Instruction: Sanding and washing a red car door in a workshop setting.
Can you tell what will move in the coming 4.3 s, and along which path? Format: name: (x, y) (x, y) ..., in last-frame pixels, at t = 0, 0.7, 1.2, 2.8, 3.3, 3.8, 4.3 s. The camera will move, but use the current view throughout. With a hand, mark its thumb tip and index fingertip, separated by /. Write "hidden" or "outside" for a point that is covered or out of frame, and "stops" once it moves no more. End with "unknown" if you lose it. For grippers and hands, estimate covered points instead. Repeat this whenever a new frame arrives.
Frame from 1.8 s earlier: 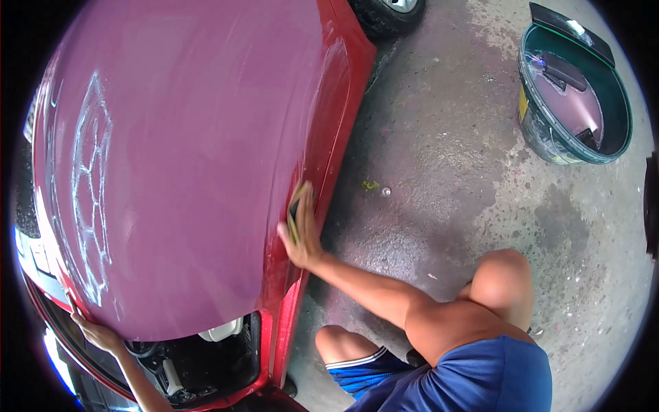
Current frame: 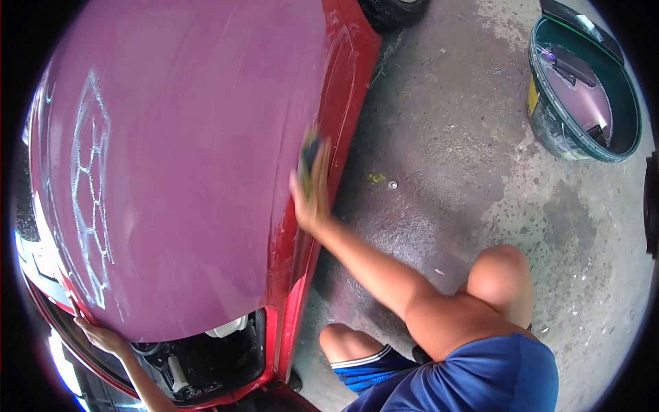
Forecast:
yellow sanding pad wrapped in dark sandpaper: (309, 154) (328, 47) (334, 60) (321, 101) (336, 17) outside outside
left hand: (77, 316)/(72, 305) (72, 317)/(68, 306) (69, 319)/(66, 304) (78, 304)/(68, 281) unknown
right hand: (293, 165)/(323, 133) (301, 85)/(341, 58) (308, 93)/(333, 70) (299, 121)/(344, 90) (315, 28)/(354, 11) outside outside

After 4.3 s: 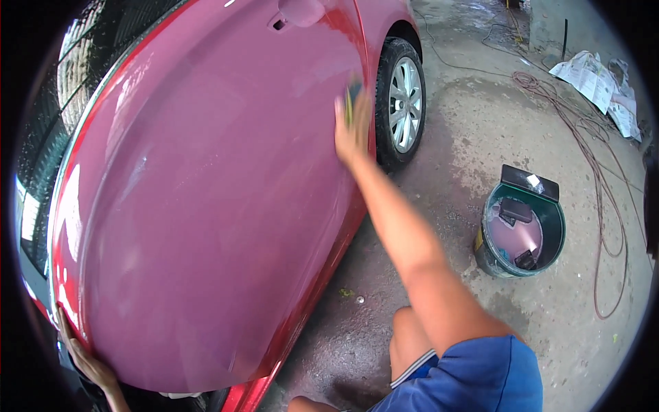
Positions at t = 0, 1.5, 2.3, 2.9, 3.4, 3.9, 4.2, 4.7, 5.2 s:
yellow sanding pad wrapped in dark sandpaper: (353, 98) (347, 41) (350, 34) (356, 184) (433, 222) (529, 197) (508, 209) (497, 219) (488, 227)
left hand: (72, 339)/(58, 314) (68, 339)/(55, 314) (71, 336)/(58, 311) (72, 331)/(61, 305) (74, 294)/(63, 275) (72, 297)/(61, 278) (436, 270)/(441, 260) (505, 268)/(497, 260) (496, 198)/(497, 183)
right hand: (335, 104)/(366, 91) (329, 56)/(363, 41) (331, 44)/(364, 30) (348, 197)/(362, 183) (439, 207)/(427, 206) (529, 200)/(520, 197) (520, 219)/(520, 216) (492, 248)/(491, 240) (495, 234)/(490, 231)

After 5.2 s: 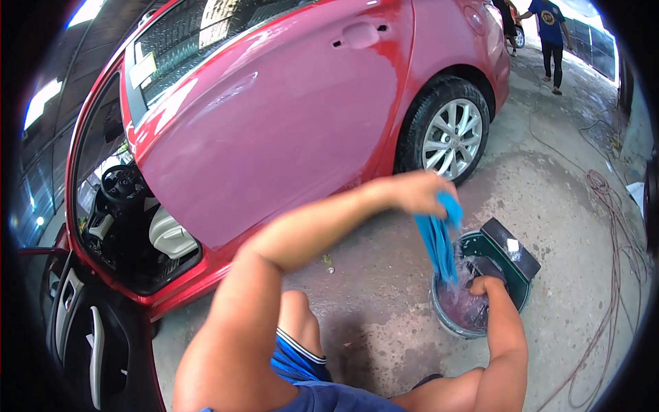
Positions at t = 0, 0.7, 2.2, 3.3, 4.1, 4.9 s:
yellow sanding pad wrapped in dark sandpaper: (472, 285) (497, 314) (494, 315) hidden (497, 317) (490, 313)
blue cloth: (441, 232) (313, 75) (227, 213) hidden (280, 120) (350, 92)
left hand: (441, 217)/(453, 210) (313, 84)/(317, 62) (225, 223)/(232, 217) (453, 322)/(457, 312) (270, 138)/(286, 120) (346, 106)/(354, 103)
right hand: (473, 295)/(473, 291) (496, 310)/(500, 306) (490, 306)/(494, 306) (465, 296)/(467, 300) (490, 306)/(493, 304) (489, 308)/(491, 305)

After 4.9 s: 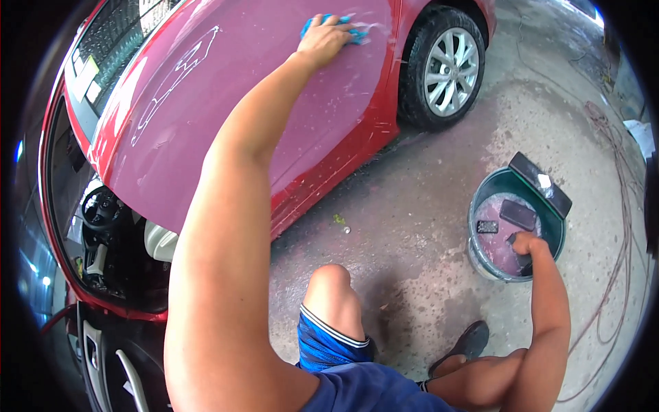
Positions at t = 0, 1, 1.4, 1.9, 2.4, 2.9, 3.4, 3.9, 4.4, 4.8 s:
yellow sanding pad wrapped in dark sandpaper: (518, 250) (519, 240) (521, 244) (505, 235) (508, 230) (500, 200) (458, 221) (420, 220) (528, 187) (492, 231)
blue cloth: (336, 31) (488, 207) (486, 234) stops
left hand: (334, 47)/(343, 42) (473, 217)/(486, 210) (348, 405)/(387, 407) (208, 397)/(235, 388) outside (491, 222)/(495, 232) (448, 226)/(450, 217) (419, 228)/(424, 223) (300, 140)/(312, 132) (98, 104)/(96, 90)
right hand: (517, 245)/(516, 241) (519, 234)/(521, 219) (524, 232)/(524, 222) (509, 231)/(516, 221) (511, 237)/(521, 228) (511, 208)/(518, 203) (463, 214)/(464, 208) (435, 216)/(433, 215) (520, 198)/(529, 179) (497, 222)/(501, 218)

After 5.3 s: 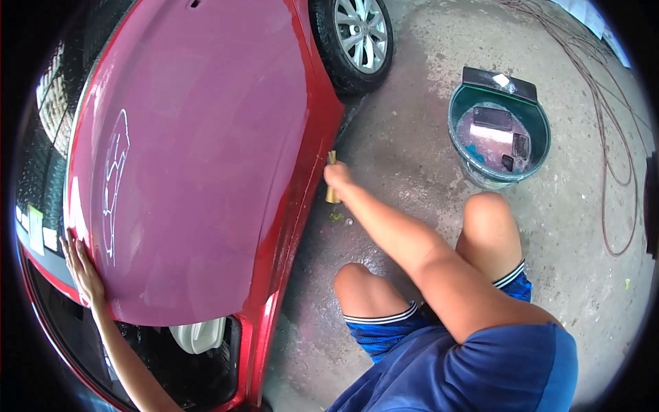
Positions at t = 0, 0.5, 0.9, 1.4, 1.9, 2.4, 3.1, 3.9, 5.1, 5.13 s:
yellow sanding pad wrapped in dark sandpaper: (333, 177) (311, 152) (306, 130) (306, 148) (306, 152) (301, 151) (317, 119) (312, 118) stops
left hand: (76, 236)/(64, 221) (73, 257)/(63, 243) stops
right hand: (337, 153)/(336, 150) (296, 146)/(314, 143) (294, 131)/(314, 127) (298, 135)/(318, 128) (296, 146)/(315, 139) (290, 151)/(314, 144) (303, 114)/(324, 110) (302, 114)/(322, 106) (299, 106)/(320, 97) (298, 109)/(318, 100)

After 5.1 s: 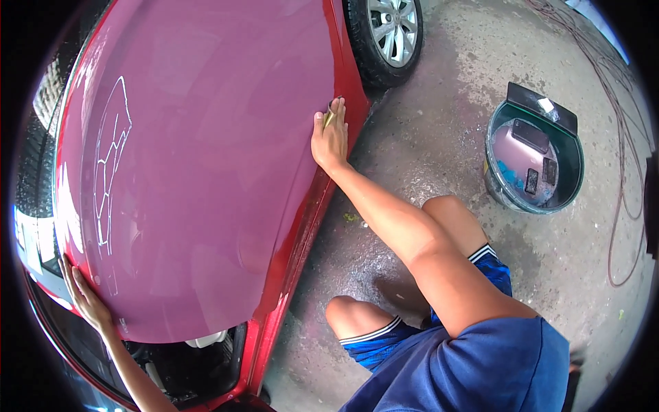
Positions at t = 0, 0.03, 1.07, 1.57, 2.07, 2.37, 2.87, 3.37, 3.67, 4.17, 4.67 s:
yellow sanding pad wrapped in dark sandpaper: (331, 115) (331, 113) (391, 95) (452, 120) (497, 144) (516, 157) (519, 171) (530, 155) (354, 11) outside outside
right hand: (322, 102)/(344, 93) (320, 107)/(342, 96) (355, 106)/(359, 101) (225, 161)/(223, 130) (256, 153)/(237, 134) (503, 142)/(493, 133) (502, 161)/(502, 160) (514, 129)/(510, 129) outside (210, 2)/outside (219, 4)/outside

